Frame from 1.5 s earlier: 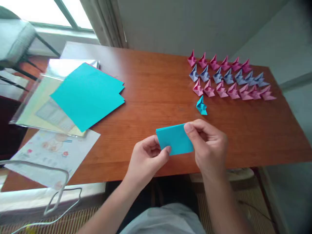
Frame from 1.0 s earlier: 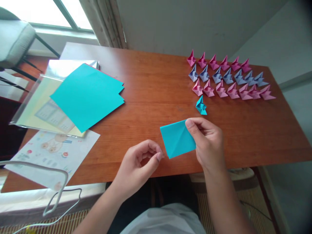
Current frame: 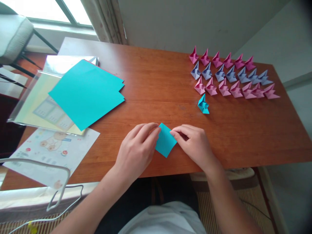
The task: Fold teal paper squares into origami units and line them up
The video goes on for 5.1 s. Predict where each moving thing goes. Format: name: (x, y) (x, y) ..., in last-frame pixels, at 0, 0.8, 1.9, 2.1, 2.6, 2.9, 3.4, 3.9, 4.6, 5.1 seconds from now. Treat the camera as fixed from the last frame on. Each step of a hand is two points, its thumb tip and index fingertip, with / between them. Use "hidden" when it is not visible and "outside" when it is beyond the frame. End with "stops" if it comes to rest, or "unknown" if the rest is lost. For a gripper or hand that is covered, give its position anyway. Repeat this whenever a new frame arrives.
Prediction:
left hand: (155, 138)/(161, 130) (157, 143)/(166, 138) (156, 143)/(165, 137) (156, 143)/(165, 137) (157, 142)/(165, 138) (158, 142)/(166, 137) (157, 142)/(166, 138) (158, 149)/(167, 140) (168, 143)/(167, 143) (168, 142)/(166, 142)
right hand: (172, 132)/(171, 137) (180, 134)/(176, 136) (180, 139)/(171, 133) (176, 148)/(166, 137) (176, 146)/(167, 145) (175, 145)/(166, 142) (173, 147)/(167, 144) (174, 145)/(166, 143) (176, 143)/(168, 143) (178, 139)/(173, 140)

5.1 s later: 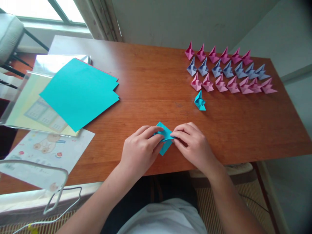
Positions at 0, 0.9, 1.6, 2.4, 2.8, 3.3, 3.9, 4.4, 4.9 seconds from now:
left hand: (164, 140)/(163, 141) (164, 138)/(163, 138) (156, 139)/(156, 140) (152, 138)/(156, 131) (155, 135)/(158, 129) (157, 135)/(159, 130) (157, 133)/(158, 123) (157, 130)/(159, 124) (158, 126)/(162, 121)
right hand: (175, 137)/(170, 139) (174, 137)/(172, 139) (171, 136)/(169, 139) (169, 133)/(170, 138) (167, 132)/(169, 136) (167, 131)/(168, 135) (166, 130)/(168, 134) stops

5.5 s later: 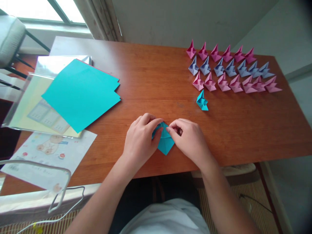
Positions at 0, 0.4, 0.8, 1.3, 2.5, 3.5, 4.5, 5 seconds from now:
left hand: (159, 127)/(162, 121) (162, 141)/(163, 133) (161, 144)/(164, 142) (163, 141)/(163, 142) (162, 139)/(162, 142) (145, 141)/(146, 144) (146, 139)/(148, 142) (166, 159)/(170, 140)
right hand: (169, 128)/(170, 133) (171, 138)/(171, 141) (174, 147)/(171, 148) (172, 143)/(171, 145) (179, 138)/(180, 141) (169, 136)/(170, 140) (168, 131)/(171, 137) (170, 131)/(171, 137)

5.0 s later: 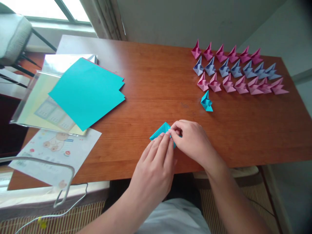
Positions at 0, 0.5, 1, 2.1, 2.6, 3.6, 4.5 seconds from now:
left hand: (170, 159)/(174, 140) (179, 160)/(171, 135) (181, 161)/(170, 135) (183, 161)/(171, 134) (185, 161)/(172, 133) (184, 163)/(171, 133) (183, 159)/(170, 132)
right hand: (174, 131)/(175, 137) (172, 129)/(174, 137) (171, 122)/(165, 125) (176, 132)/(168, 131) (176, 134)/(168, 132) (182, 125)/(174, 123) (173, 127)/(169, 127)

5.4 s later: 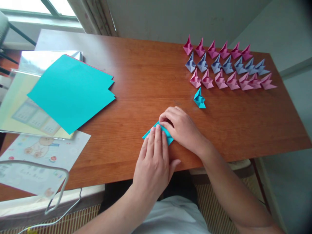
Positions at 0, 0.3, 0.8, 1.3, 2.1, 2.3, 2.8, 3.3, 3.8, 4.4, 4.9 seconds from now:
left hand: (178, 158)/(164, 132) (178, 158)/(165, 132) (178, 159)/(165, 133) (180, 163)/(166, 134) (188, 173)/(175, 135) (188, 171)/(172, 135) (170, 168)/(161, 136) (154, 165)/(140, 134) (172, 163)/(162, 138) (161, 158)/(162, 136) (161, 154)/(163, 137)
right hand: (162, 121)/(162, 125) (162, 121)/(162, 126) (162, 120)/(162, 124) (159, 121)/(161, 123) (163, 121)/(162, 123) (176, 130)/(168, 127) (180, 147)/(170, 136) (181, 148)/(169, 137) (182, 148)/(173, 136) (166, 137)/(170, 131) (168, 142)/(164, 141)

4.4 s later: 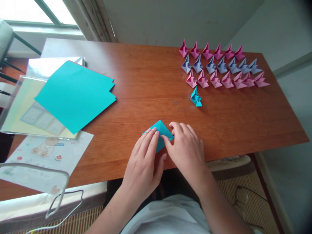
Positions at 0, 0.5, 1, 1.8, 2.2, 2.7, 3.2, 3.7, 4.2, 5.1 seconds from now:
folded teal paper: (160, 135) (159, 136) (159, 136) (159, 134) (160, 134) (158, 128) (159, 127) (159, 127) stops
left hand: (161, 155)/(161, 133) (161, 150)/(162, 134) (154, 136)/(155, 126) (150, 140)/(157, 130) (156, 146)/(158, 138) (154, 141)/(157, 137) (152, 131)/(156, 123) (154, 135)/(160, 127) (153, 133)/(158, 125) (169, 149)/(165, 129)
right hand: (165, 135)/(169, 129) (166, 138)/(163, 137) (179, 143)/(163, 137) (172, 134)/(163, 131) (171, 139)/(165, 135) (169, 133)/(166, 135) (163, 127)/(166, 130) (163, 124)/(166, 129) stops

